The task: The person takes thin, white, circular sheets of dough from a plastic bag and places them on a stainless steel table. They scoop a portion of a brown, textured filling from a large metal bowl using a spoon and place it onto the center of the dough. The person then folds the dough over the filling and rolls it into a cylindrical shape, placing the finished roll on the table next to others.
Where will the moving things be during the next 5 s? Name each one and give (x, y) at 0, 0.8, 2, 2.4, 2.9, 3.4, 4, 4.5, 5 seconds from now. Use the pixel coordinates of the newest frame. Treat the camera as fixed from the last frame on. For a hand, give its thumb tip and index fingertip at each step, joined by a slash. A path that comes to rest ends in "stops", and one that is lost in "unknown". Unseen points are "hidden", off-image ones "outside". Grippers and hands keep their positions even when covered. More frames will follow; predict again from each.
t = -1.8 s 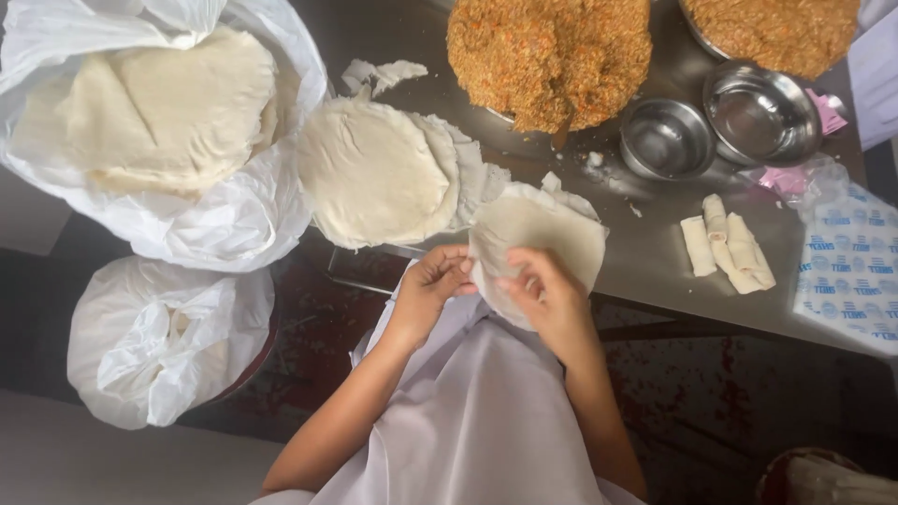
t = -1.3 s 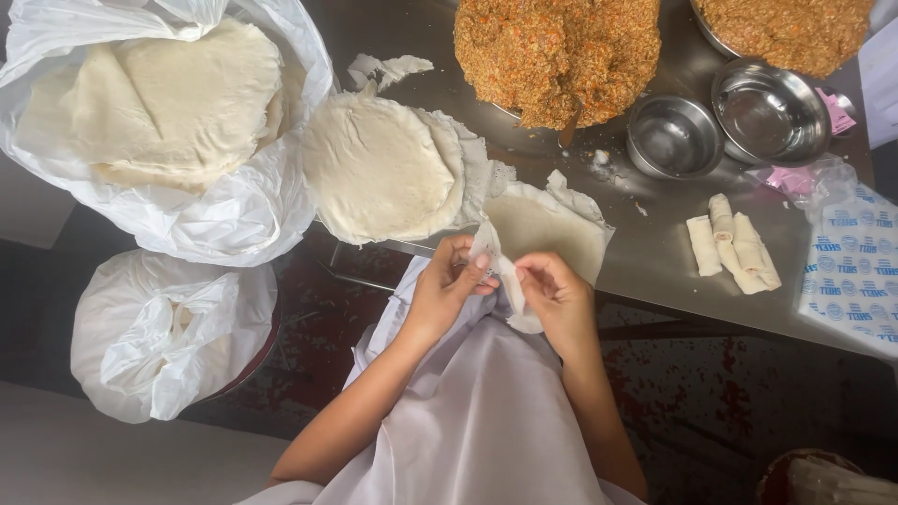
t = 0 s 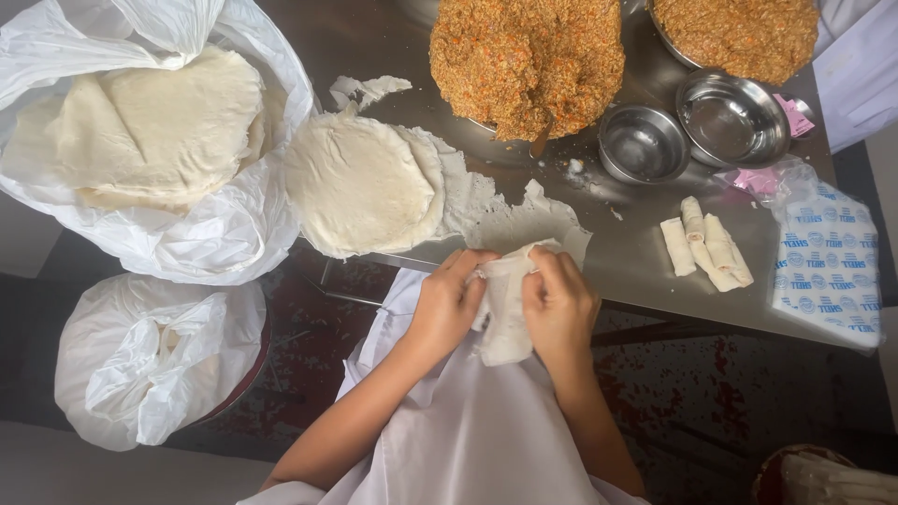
thin white round dough wrapper: (508, 297) (503, 285) (552, 245) (552, 240) (553, 244) (541, 248) (539, 254) stops
left hand: (479, 277)/(496, 257) (495, 268)/(476, 239) (504, 241)/(508, 236) (489, 252)/(501, 250) (496, 252)/(498, 246) (492, 230)/(487, 233) (520, 289)/(514, 269) (517, 287)/(513, 272) (486, 274)/(484, 273)
right hand: (542, 269)/(529, 256) (527, 267)/(525, 259) (564, 239)/(551, 220) (511, 278)/(516, 265) (525, 284)/(514, 269) (517, 303)/(511, 309) (527, 268)/(521, 260) (527, 266)/(521, 264) (527, 273)/(530, 263)

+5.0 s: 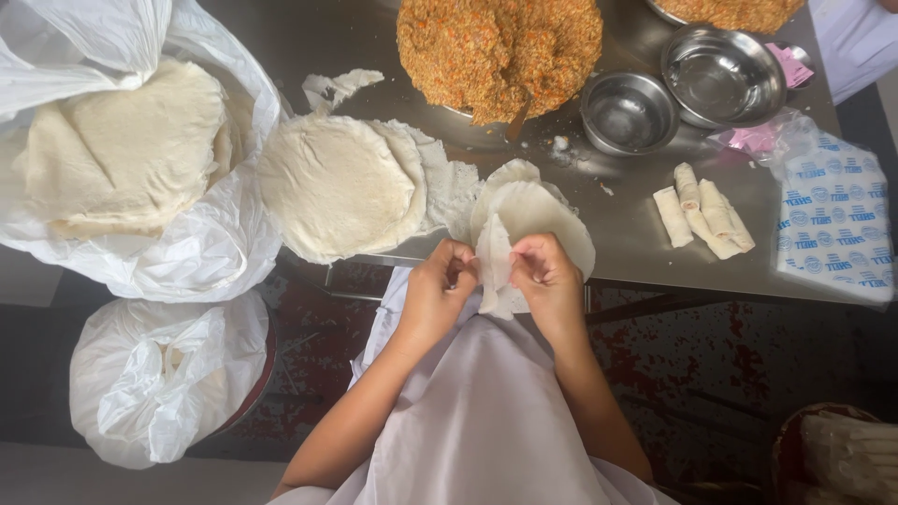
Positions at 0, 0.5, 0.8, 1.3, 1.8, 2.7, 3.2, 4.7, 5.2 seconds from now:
thin white round dough wrapper: (522, 241) (533, 268) (530, 262) (509, 291) (496, 287) (499, 251) (513, 225) (512, 201) (512, 201)
left hand: (472, 266)/(471, 265) (483, 255)/(499, 239) (473, 265)/(470, 230) (473, 270)/(493, 243) (455, 240)/(475, 229) (364, 208)/(362, 209) (405, 222)/(382, 175) (416, 273)/(418, 252) (425, 286)/(412, 256)
right hand: (515, 261)/(516, 250) (505, 261)/(521, 230) (511, 244)/(496, 233) (518, 260)/(510, 238) (525, 257)/(512, 236) (623, 212)/(623, 201) (565, 207)/(592, 167) (435, 282)/(434, 275) (450, 282)/(448, 292)

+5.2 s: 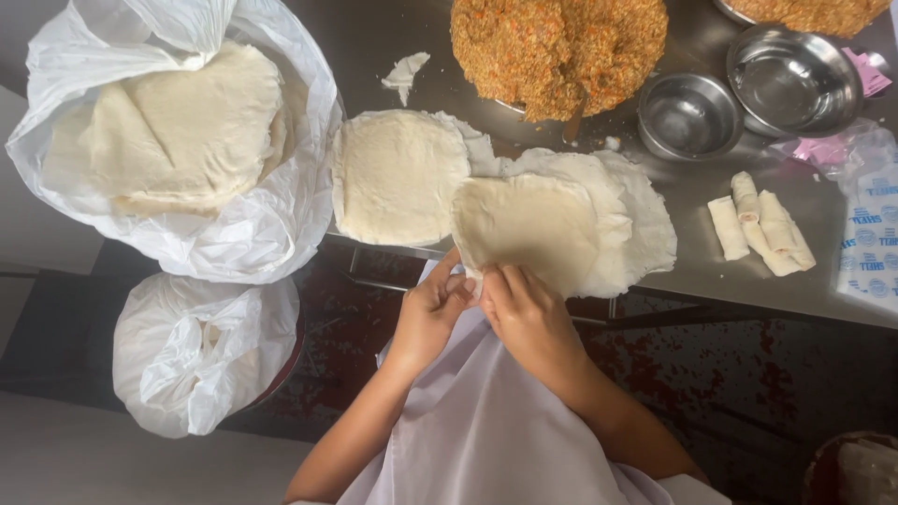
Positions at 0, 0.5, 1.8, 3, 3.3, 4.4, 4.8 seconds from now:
thin white round dough wrapper: (525, 231) (520, 233) (546, 271) (628, 239) (522, 237) stops
left hand: (470, 283)/(457, 250) (480, 266)/(472, 254) (534, 252)/(527, 237) (478, 254)/(502, 243) (455, 260)/(467, 262) (489, 274)/(483, 258) (501, 263)/(486, 240)
right hand: (497, 280)/(494, 290) (506, 265)/(499, 259) (554, 242)/(566, 224) (697, 275)/(655, 219) (518, 268)/(515, 231) (516, 265)/(516, 240) (523, 280)/(504, 248)

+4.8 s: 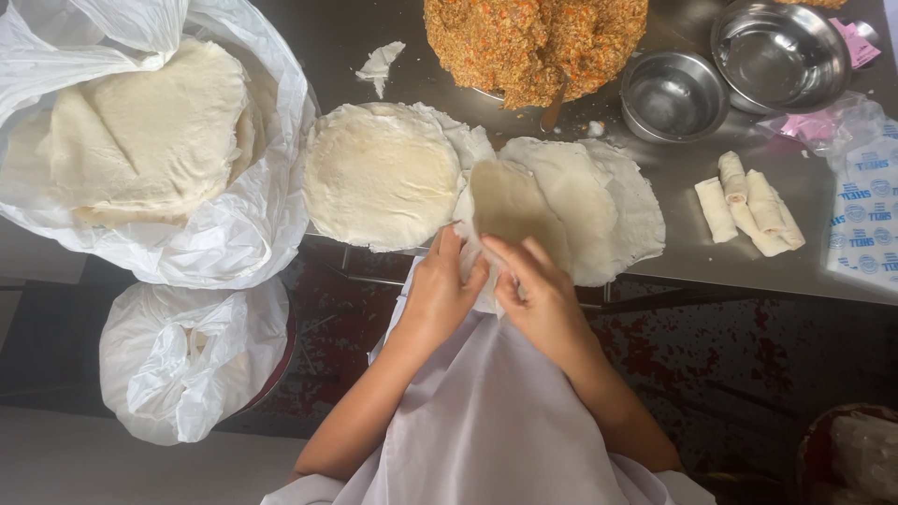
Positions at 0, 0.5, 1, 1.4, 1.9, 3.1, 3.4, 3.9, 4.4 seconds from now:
thin white round dough wrapper: (508, 231) (525, 207) (498, 254) (507, 264) (510, 236) (559, 243) (563, 284) (500, 236) (489, 240)
thin white round dough wrapper: hidden hidden hidden hidden hidden (437, 173) (365, 170) stops
left hand: (485, 257)/(469, 234) (474, 257)/(482, 223) (514, 263)/(485, 273) (471, 255)/(507, 219) (403, 210)/(416, 207) (359, 140)/(369, 143) (406, 183)/(392, 144) (443, 247)/(464, 270) (473, 259)/(439, 244)
right hand: (507, 273)/(486, 241) (515, 278)/(502, 277) (525, 246)/(507, 238) (524, 221)/(510, 193) (575, 213)/(564, 209) (593, 200)/(588, 191) (580, 231)/(571, 219) (468, 273)/(456, 261) (482, 248)/(465, 242)

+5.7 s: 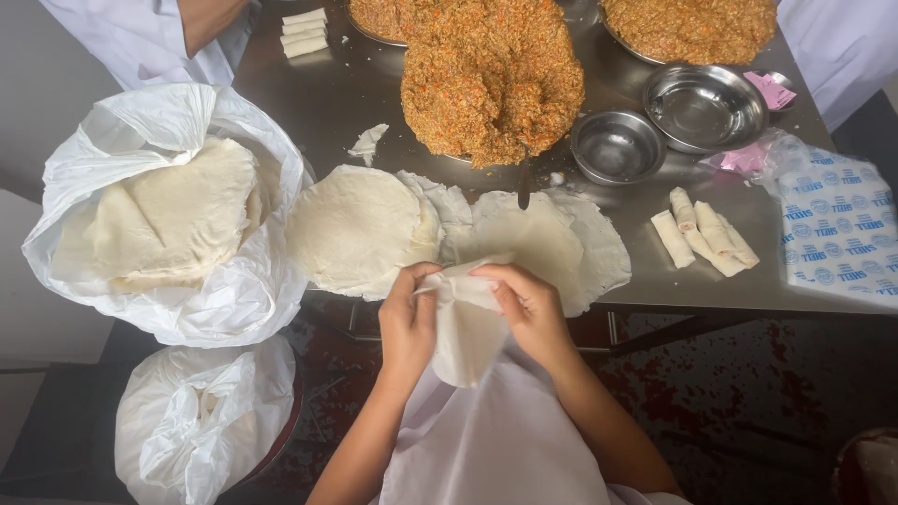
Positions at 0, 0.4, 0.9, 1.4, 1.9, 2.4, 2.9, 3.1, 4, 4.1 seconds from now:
thin white round dough wrapper: (466, 316) (468, 318) (480, 299) (453, 320) (468, 306) (469, 299) (459, 318) (579, 327) (552, 257) (552, 257)
thin white round dough wrapper: (356, 230) (356, 230) (356, 230) (356, 230) (356, 230) (356, 230) (356, 230) (356, 230) (350, 231) (388, 224)
left hand: (426, 288)/(437, 270) (428, 302)/(449, 272) (463, 296)/(468, 298) (433, 296)/(436, 290) (438, 306)/(453, 291) (406, 284)/(425, 284) (373, 282)/(379, 274) (302, 273)/(314, 264) (388, 208)/(394, 208) (362, 215)/(371, 208)
right hand: (492, 284)/(471, 273) (493, 280)/(477, 272) (466, 316)/(467, 280) (478, 306)/(464, 284) (487, 290)/(479, 274) (519, 264)/(513, 267) (520, 286)/(502, 286) (612, 306)/(608, 293) (550, 278)/(529, 270) (511, 290)/(510, 253)

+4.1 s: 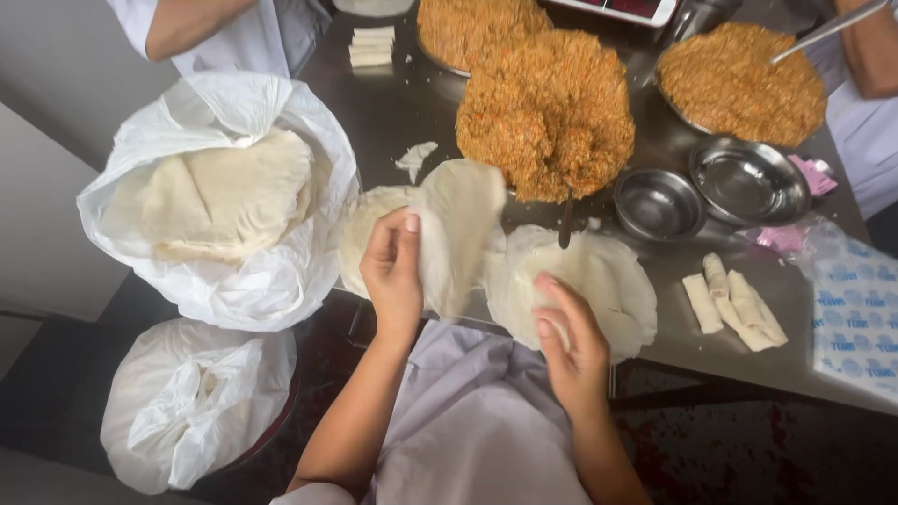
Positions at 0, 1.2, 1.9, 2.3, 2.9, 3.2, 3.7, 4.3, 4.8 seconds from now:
thin white round dough wrapper: (452, 236) (503, 301) (493, 316) (480, 329) (466, 337) (489, 264) (476, 279) (485, 290) (449, 316)
left hand: (411, 222)/(419, 217) (465, 310)/(462, 297) (469, 321)/(461, 295) (445, 314)/(451, 316) (449, 313)/(460, 305) (439, 291)/(445, 282) (448, 309)/(446, 310) (444, 316)/(461, 296) (420, 300)/(429, 281)
right hand: (543, 320)/(548, 284) (471, 316)/(470, 306) (477, 317)/(465, 301) (466, 320)/(453, 299) (475, 312)/(466, 313) (469, 299)/(427, 286) (473, 307)/(463, 294) (481, 295)/(470, 282) (469, 314)/(448, 293)

